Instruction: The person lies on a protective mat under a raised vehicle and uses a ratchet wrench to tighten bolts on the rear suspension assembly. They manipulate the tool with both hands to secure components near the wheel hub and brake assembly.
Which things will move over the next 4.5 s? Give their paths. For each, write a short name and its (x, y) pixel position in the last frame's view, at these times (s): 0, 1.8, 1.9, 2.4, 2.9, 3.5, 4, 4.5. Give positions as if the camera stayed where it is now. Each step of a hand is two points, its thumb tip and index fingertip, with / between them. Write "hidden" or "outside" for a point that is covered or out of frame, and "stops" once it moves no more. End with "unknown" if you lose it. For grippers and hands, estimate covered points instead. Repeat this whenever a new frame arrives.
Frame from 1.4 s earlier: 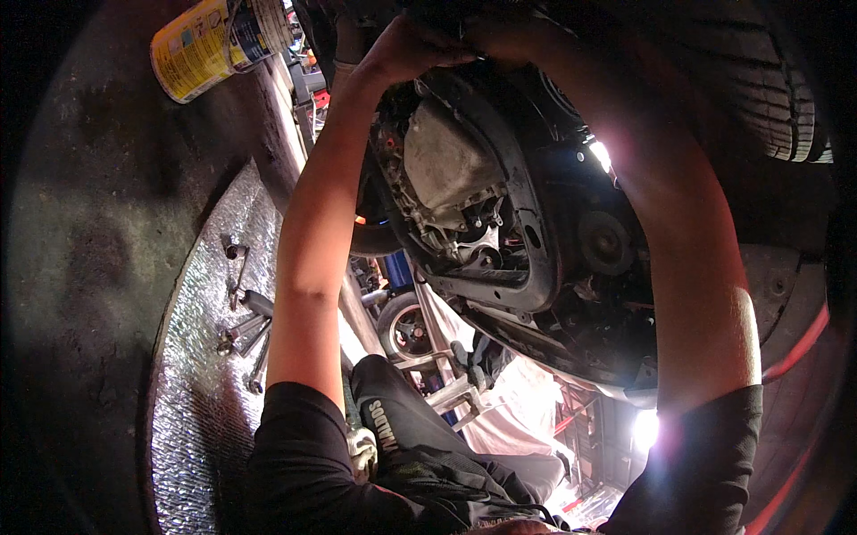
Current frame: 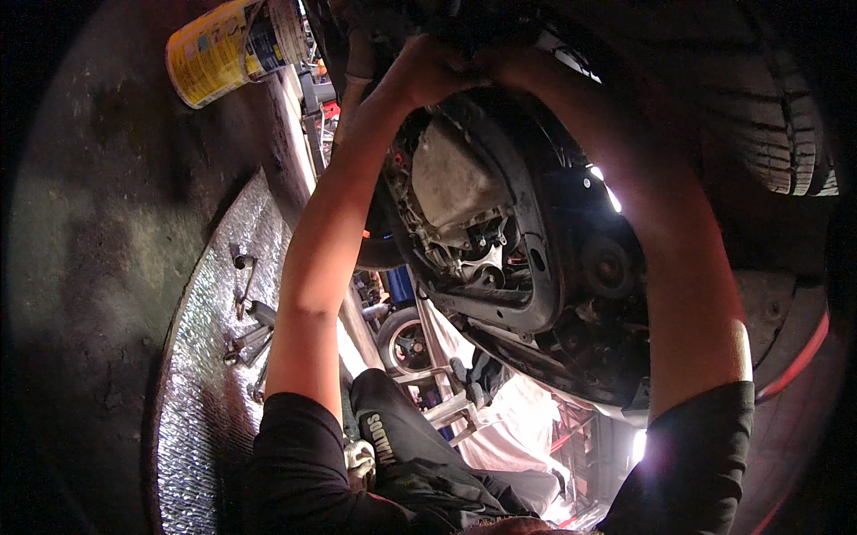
black-handled screwdriver: (262, 314) (262, 314) (264, 305) (352, 276) (333, 277) (142, 313) (394, 245) (414, 123)
left hand: (485, 82)/(468, 69) (481, 51)/(491, 41) (495, 47)/(501, 34) (542, 58)/(530, 39) (576, 72)/(545, 45) (533, 46)/(534, 22) (570, 63)/(556, 38) (576, 58)/(561, 33)
right hand: (449, 45)/(431, 33) (307, 332)/(310, 309) (264, 318)/(267, 288) (331, 287)/(346, 263) (335, 284)/(340, 270) (242, 394)/(225, 342) (382, 261)/(369, 266) (424, 91)/(403, 92)

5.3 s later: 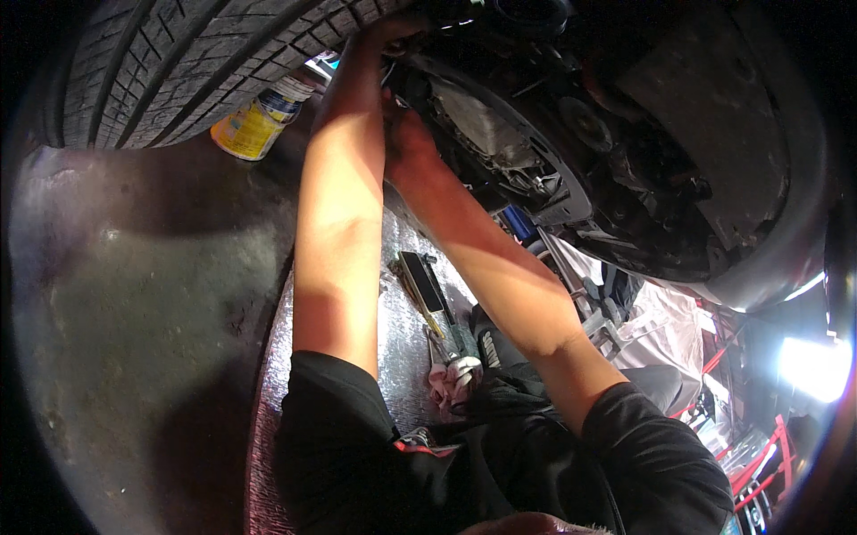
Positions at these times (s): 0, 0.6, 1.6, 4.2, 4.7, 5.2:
silver combination wrench: (375, 300) (375, 300) (375, 300) hidden (379, 317) (379, 167)
left hand: outside outside outside (346, 48)/(330, 20) (338, 63)/(327, 36) (343, 65)/(334, 39)

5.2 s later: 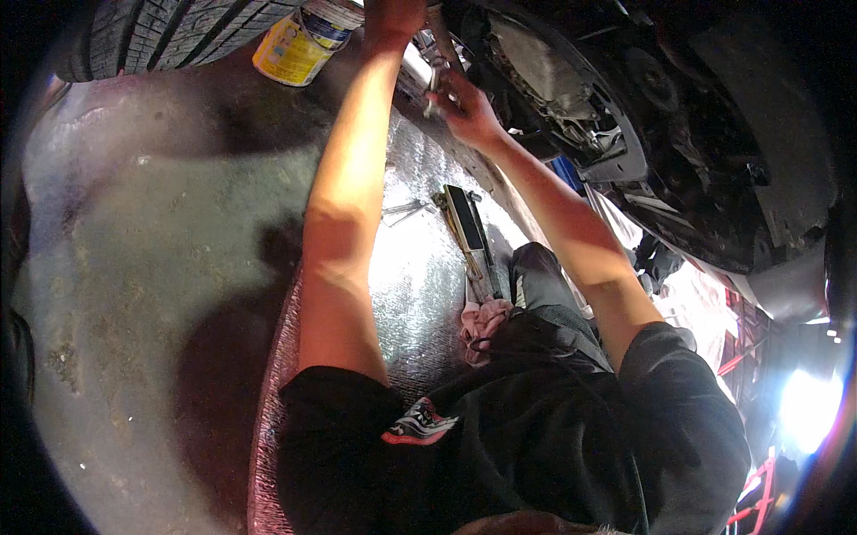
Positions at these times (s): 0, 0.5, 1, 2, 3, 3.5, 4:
silver combination wrench: (433, 91) (427, 51) (423, 46) (424, 54) (436, 47) (399, 90) (407, 68)
right hand: (431, 99)/(433, 88) (427, 63)/(422, 56) (422, 57)/(419, 50) (428, 57)/(424, 61) (444, 52)/(446, 55) (415, 58)/(402, 85) (419, 64)/(414, 77)

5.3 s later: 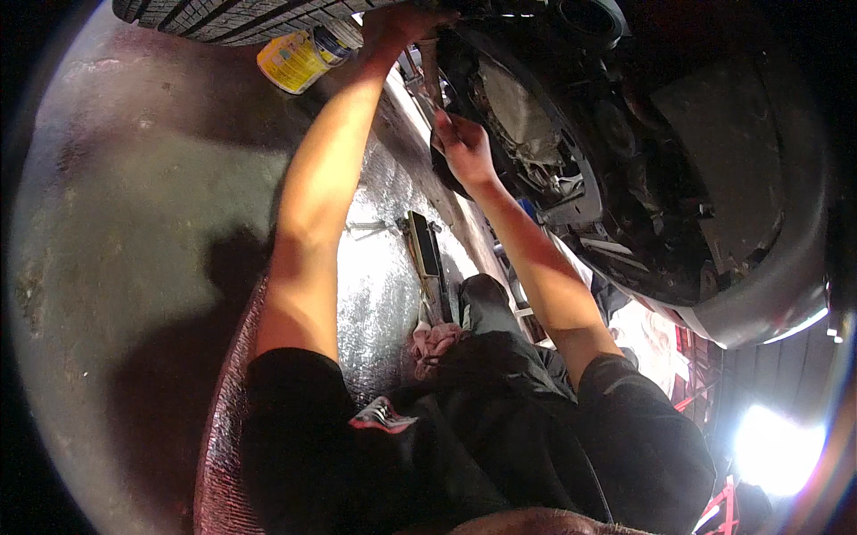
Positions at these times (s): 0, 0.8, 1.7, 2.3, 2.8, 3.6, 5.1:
silver combination wrench: (437, 110) (384, 268) stops
metal ratchet wrench: hidden (437, 29) (435, 44) (452, 55) (448, 42) (458, 41) (475, 29)
left hand: (466, 20)/(428, 17) (441, 26)/(440, 18) (445, 66)/(429, 30) (440, 16)/(459, 19) (443, 47)/(432, 20) (455, 42)/(445, 20) (420, 101)/(396, 103)
right hand: (442, 116)/(442, 142) (460, 80)/(439, 77) (466, 13)/(458, 11) (472, 29)/(463, 25) (476, 12)/(462, 7) (475, 12)/(457, 9) (470, 0)/outside

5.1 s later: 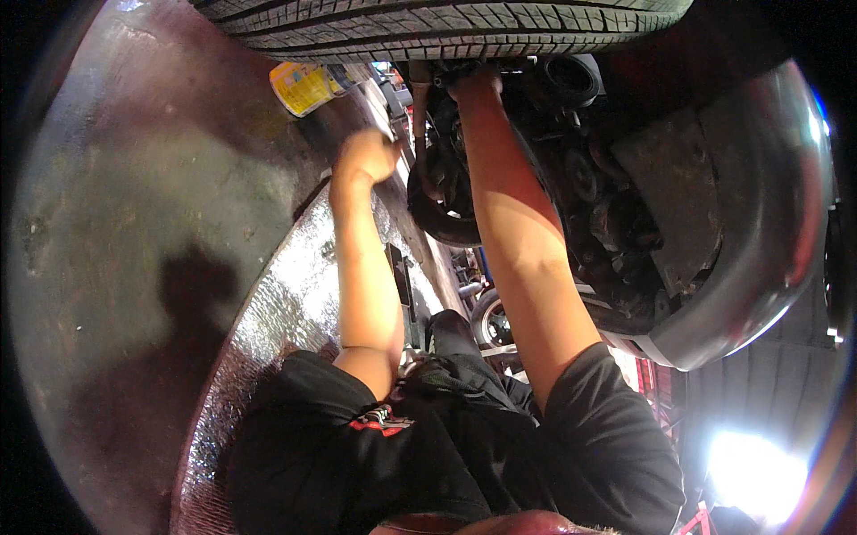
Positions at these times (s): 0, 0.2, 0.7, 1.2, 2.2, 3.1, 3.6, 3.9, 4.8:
metal ratchet wrench: (462, 75) (423, 77) (464, 71) (453, 72) (428, 76) (425, 93) (440, 93) (421, 99) (430, 97)
left hand: (407, 138)/(384, 137) (394, 102)/(356, 79) (462, 74)/(447, 72) (459, 69)/(438, 66) (434, 76)/(410, 84) (438, 65)/(415, 66) (435, 74)/(430, 55) (424, 64)/(416, 44) (427, 73)/(417, 52)
right hand: (462, 48)/(453, 26) (457, 34)/(436, 26) (452, 54)/(464, 34) (475, 67)/(458, 57) (449, 69)/(435, 67) (450, 73)/(439, 58) (445, 65)/(428, 59) (442, 73)/(432, 62) (444, 65)/(434, 59)

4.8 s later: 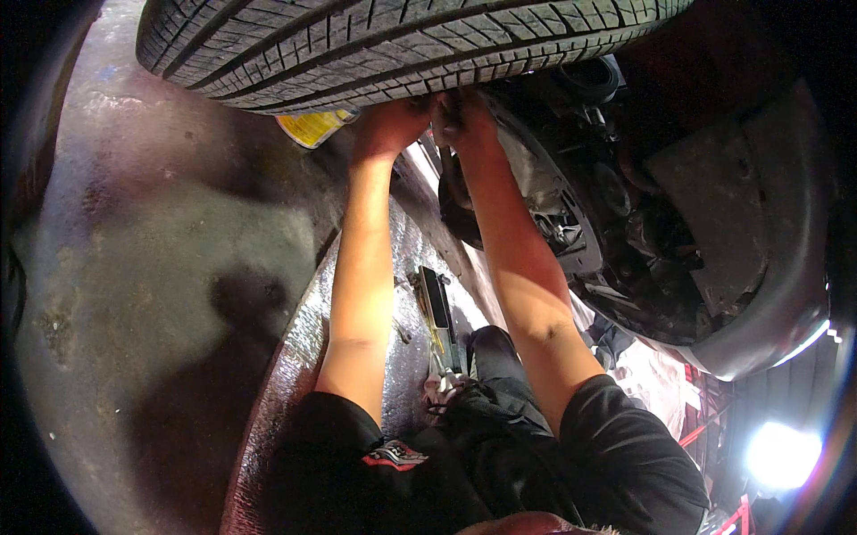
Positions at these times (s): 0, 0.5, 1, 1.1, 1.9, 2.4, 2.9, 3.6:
metal ratchet wrench: (441, 115) (433, 115) (439, 117) (429, 112) (431, 130) (442, 115) (444, 125) (448, 105)
left hand: (432, 92)/(418, 70) (429, 94)/(415, 71) (434, 83)/(416, 67) (439, 91)/(422, 81) (433, 77)/(413, 54) (440, 88)/(429, 69) (435, 100)/(435, 83) (442, 88)/(437, 64)
right hand: (450, 78)/(439, 73) (444, 84)/(434, 76) (436, 94)/(435, 82) (436, 91)/(435, 83) (453, 80)/(442, 70) (453, 85)/(444, 75) (464, 82)/(452, 73) (468, 72)/(463, 66)

